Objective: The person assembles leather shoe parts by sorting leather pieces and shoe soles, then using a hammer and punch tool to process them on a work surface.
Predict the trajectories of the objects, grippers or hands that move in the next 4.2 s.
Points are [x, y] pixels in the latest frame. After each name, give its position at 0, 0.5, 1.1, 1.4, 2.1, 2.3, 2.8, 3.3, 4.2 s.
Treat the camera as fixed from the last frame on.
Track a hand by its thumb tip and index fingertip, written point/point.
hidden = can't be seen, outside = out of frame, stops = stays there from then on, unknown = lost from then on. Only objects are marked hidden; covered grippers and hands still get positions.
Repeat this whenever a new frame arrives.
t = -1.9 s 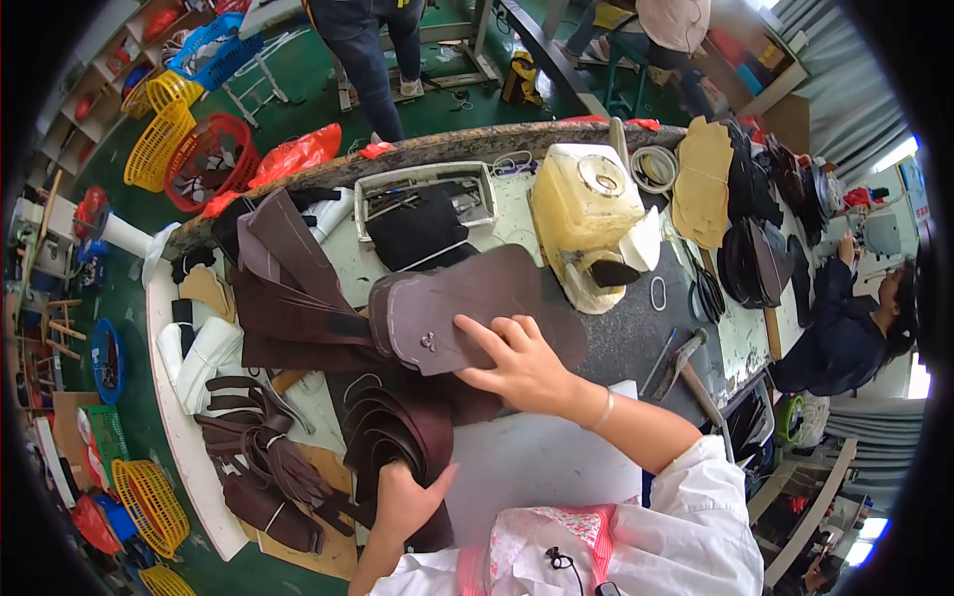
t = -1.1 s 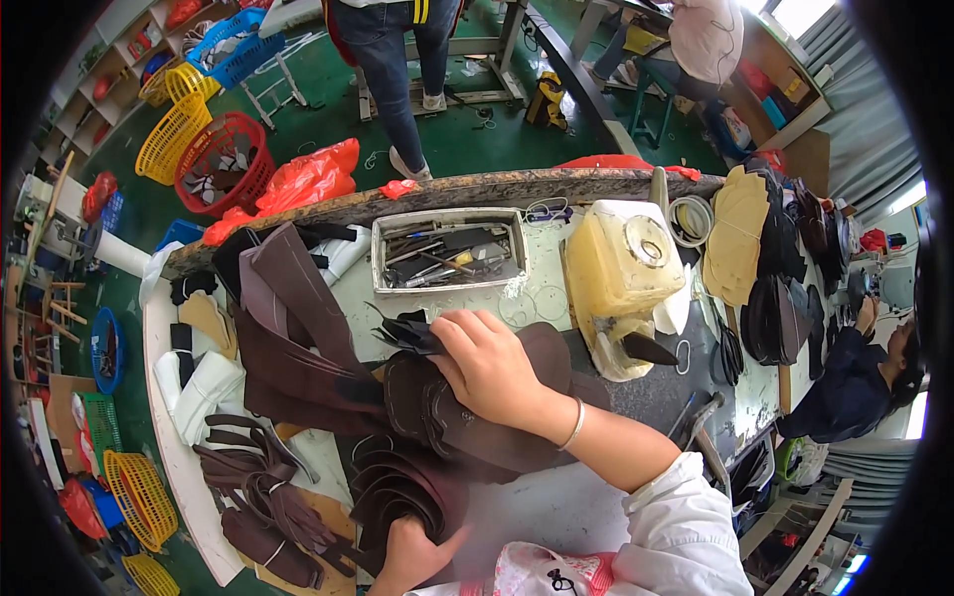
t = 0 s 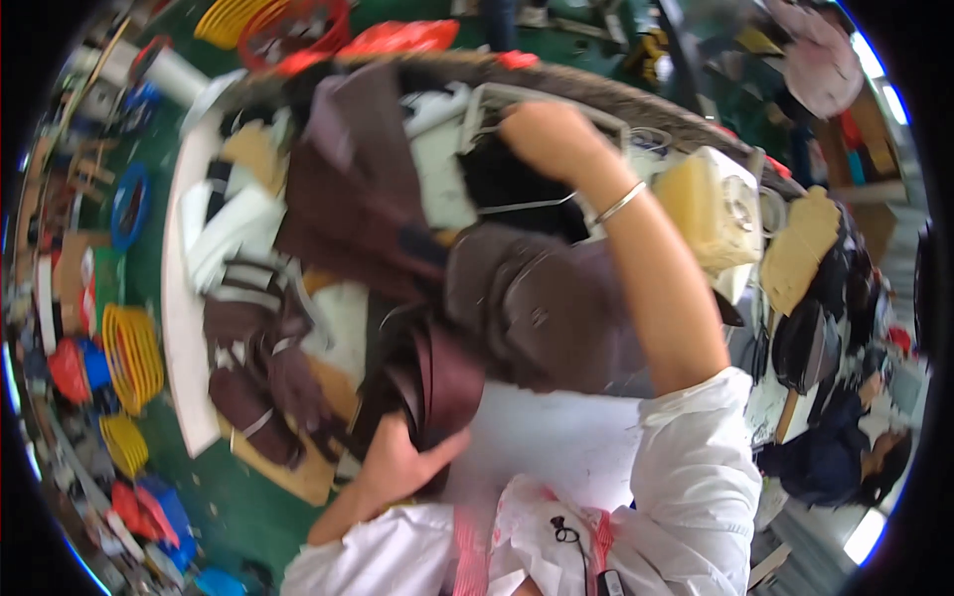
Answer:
bunch of long brown leather strips: [425, 387] [338, 450] [495, 538] [585, 500] [600, 460] [590, 479] [595, 487] [590, 498] [595, 503]
left hand: [465, 440]/[449, 411] [401, 496]/[400, 477] [493, 565]/[495, 554] [538, 536]/[544, 518] [585, 516]/[588, 501] [583, 516]/[589, 503] [588, 524]/[592, 509] [586, 530]/[592, 514] [588, 538]/[595, 513]
right hand: [517, 136]/[520, 141] [566, 55]/[557, 36] outside/[562, 478] [606, 544]/[618, 478] [605, 493]/[620, 451] [641, 489]/[647, 456] [658, 482]/[654, 449] [669, 481]/[673, 451] [693, 503]/[668, 472]

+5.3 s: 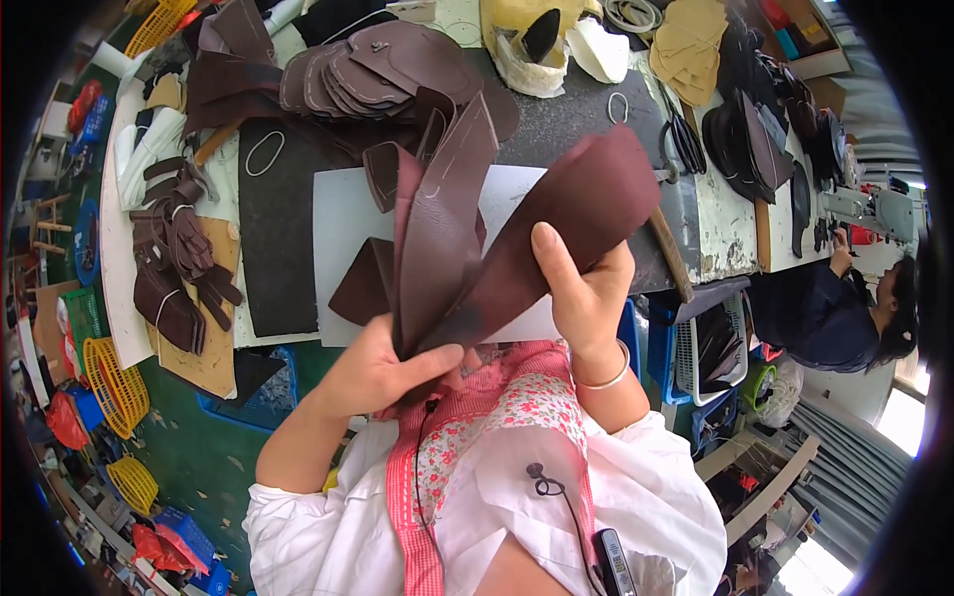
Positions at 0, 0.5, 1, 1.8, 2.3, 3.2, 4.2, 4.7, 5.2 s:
bunch of long brown leather strips: [477, 261] [380, 177] [302, 149] [331, 215] [352, 202] [382, 224] [402, 200] [427, 186] [457, 162]
single curved brown leather strip: hidden hidden hidden hidden hidden [277, 271] [149, 384] [140, 245] [293, 202]
left hand: [459, 356]/[469, 344] [247, 196]/[255, 178] [324, 221]/[327, 198] [360, 217]/[400, 199] [367, 224]/[363, 195] [249, 251]/[245, 234] [105, 372]/[102, 343] [152, 257]/[158, 222] [347, 245]/[348, 233]
right hand: [533, 232]/[550, 196] [503, 132]/[507, 136] [380, 153]/[403, 112] [389, 210]/[394, 165] [410, 195]/[412, 152] [473, 135]/[441, 156] [534, 103]/[514, 98] [610, 135]/[602, 145] [554, 168]/[566, 114]

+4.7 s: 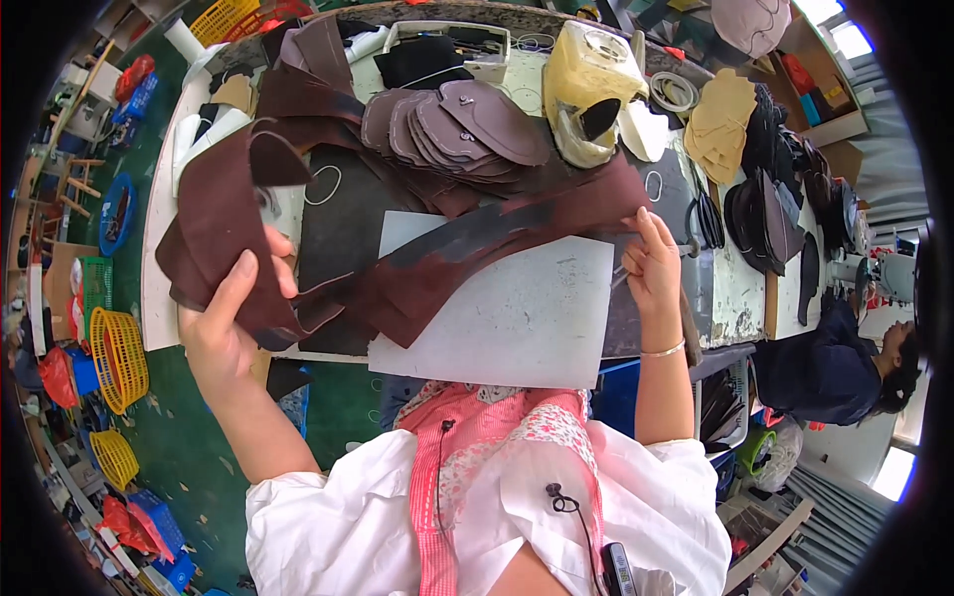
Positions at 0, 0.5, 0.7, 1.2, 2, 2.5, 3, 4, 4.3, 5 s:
bunch of long brown leather strips: [484, 238] [517, 223] [528, 218] [492, 223] [558, 214] [524, 228] [540, 218] [477, 217] stops
single curved brown leather strip: [231, 238] [375, 233] [404, 258] [382, 205] [441, 212] [432, 192] [457, 213] [548, 219] [583, 209] [569, 275]
glue brush with dark tapered handle: [599, 119] [599, 119] [599, 119] [599, 119] [599, 119] [599, 119] [599, 119] [625, 96] [631, 105] [627, 116]
left hand: [245, 253]/[253, 223] [418, 282]/[419, 271] [446, 296]/[437, 301] [390, 251]/[406, 233] [474, 342]/[478, 319] [445, 264]/[439, 241] [500, 250]/[509, 197] [541, 265]/[571, 223] [554, 282]/[583, 251] [645, 98]/[642, 77]
right hand: [646, 213]/[638, 221] [598, 239]/[614, 193] [591, 230]/[606, 201] [565, 225]/[592, 208] [487, 300]/[464, 256] [597, 228]/[587, 186] [610, 222]/[615, 187] [605, 104]/[619, 83] [605, 113]/[620, 98] [604, 117]/[616, 101]

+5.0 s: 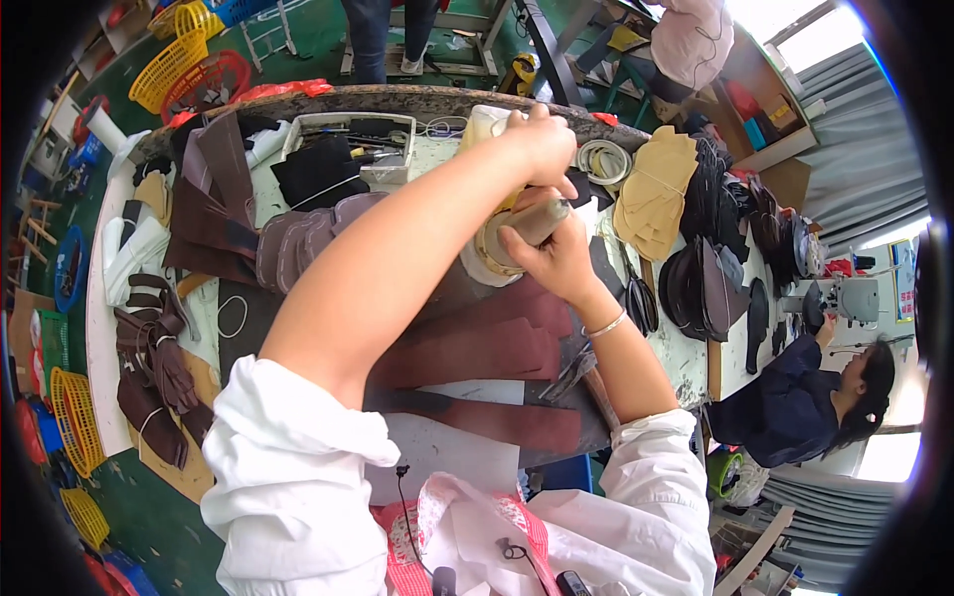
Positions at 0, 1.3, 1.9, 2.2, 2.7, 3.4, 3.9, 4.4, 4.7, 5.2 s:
single curved brown leather strip: [470, 414] [435, 417] [421, 421] [411, 396] [416, 408] [416, 408] [415, 413] [395, 429] [386, 442] [401, 436]
thin metal punch: hidden hidden hidden hidden [467, 496] [441, 512] [358, 484] [255, 437] [238, 446] [329, 535]
left hand: [563, 187]/[560, 159] [364, 463]/[353, 429] [338, 452]/[349, 426] [333, 443]/[345, 415] [453, 516]/[433, 474] [456, 524]/[445, 522] [352, 487]/[335, 491] [310, 458]/[282, 466] [295, 461]/[267, 467] [314, 480]/[305, 497]
right hand: [508, 229]/[522, 207] [622, 94]/[613, 113] [520, 416]/[533, 401] [513, 361]/[528, 351] [507, 470]/[518, 481] [443, 485]/[454, 499] [464, 426]/[456, 406] [473, 395]/[463, 386] [474, 392]/[473, 388] [516, 383]/[506, 379]

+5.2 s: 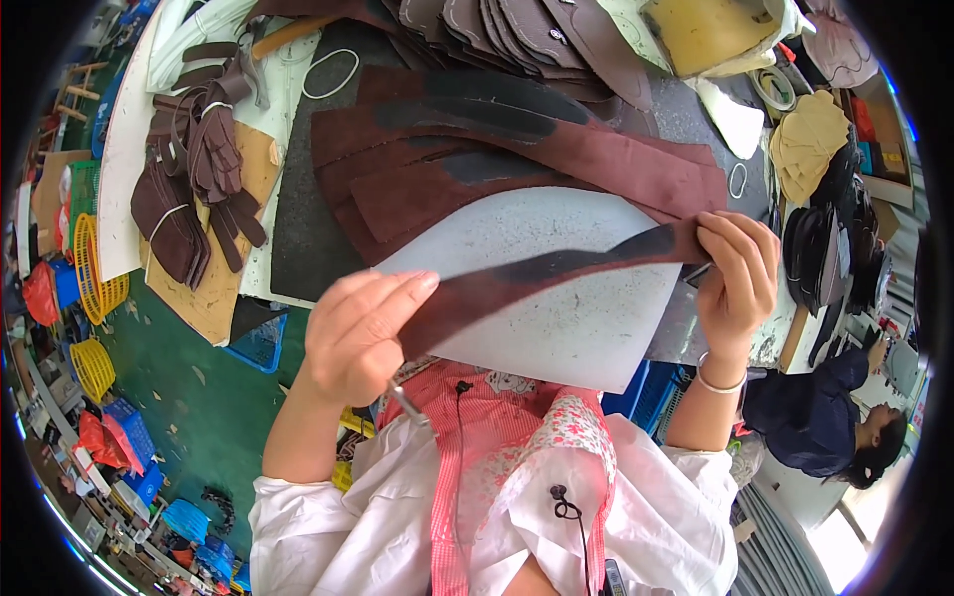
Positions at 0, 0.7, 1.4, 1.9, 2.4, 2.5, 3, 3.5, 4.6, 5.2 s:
single curved brown leather strip: [544, 270] [565, 272] [552, 279] stops
wooden-handled hammer: [741, 281] [741, 279] [730, 301] [604, 314] [596, 328] [593, 329] [610, 309] [604, 318] [555, 446] [578, 415]
thin metal punch: [405, 402] [467, 389] [401, 302] [421, 314] [411, 325] [415, 323] [412, 320] [417, 319] hidden [438, 314]
left hand: [406, 308]/[381, 334] [465, 372]/[440, 367] [396, 323]/[391, 317] [438, 327]/[434, 320] [437, 339]/[434, 329] [439, 337]/[436, 327] [441, 336]/[434, 329] [444, 335]/[437, 329] [451, 350]/[460, 343] [457, 327]/[455, 320]
right hand: [710, 245]/[705, 235] [729, 283]/[747, 278] [698, 337]/[695, 320] [588, 345]/[590, 327] [574, 355]/[576, 326] [571, 361]/[573, 339] [592, 361]/[600, 349] [598, 371]/[614, 371] [575, 433]/[589, 410] [587, 411]/[598, 395]

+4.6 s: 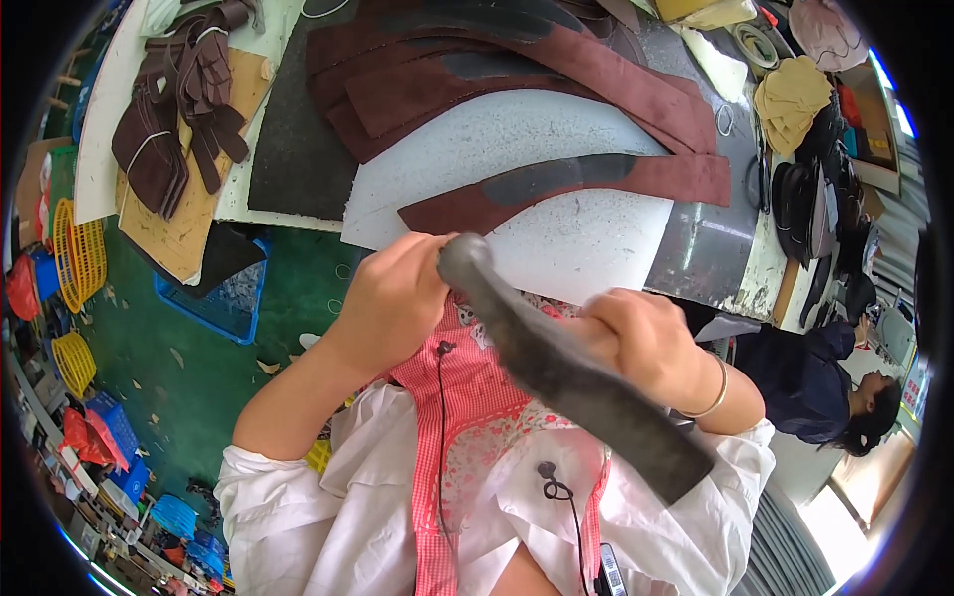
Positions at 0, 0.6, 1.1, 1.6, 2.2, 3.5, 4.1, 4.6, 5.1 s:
wooden-handled hammer: [566, 358] [587, 323] [666, 313] [557, 336] [785, 262] [628, 264] [692, 247] [690, 321] [713, 289]
thin metal punch: hidden [426, 221] [452, 220] [453, 212] [454, 203] [480, 177] [486, 186] [507, 194] [485, 180]
left hand: [440, 264]/[450, 250] [446, 237]/[444, 225] [475, 235]/[469, 224] [477, 231]/[472, 226] [489, 212]/[474, 203] [507, 196]/[497, 191] [508, 201]/[501, 196] [521, 200]/[518, 192] [510, 192]/[505, 186]
right hand: [585, 348]/[600, 312] [595, 323]/[606, 300] [615, 328]/[639, 304] [603, 316]/[608, 307] [707, 316]/[708, 289] [635, 307]/[637, 272] [658, 283]/[670, 255] [669, 310]/[690, 281] [675, 300]/[696, 280]

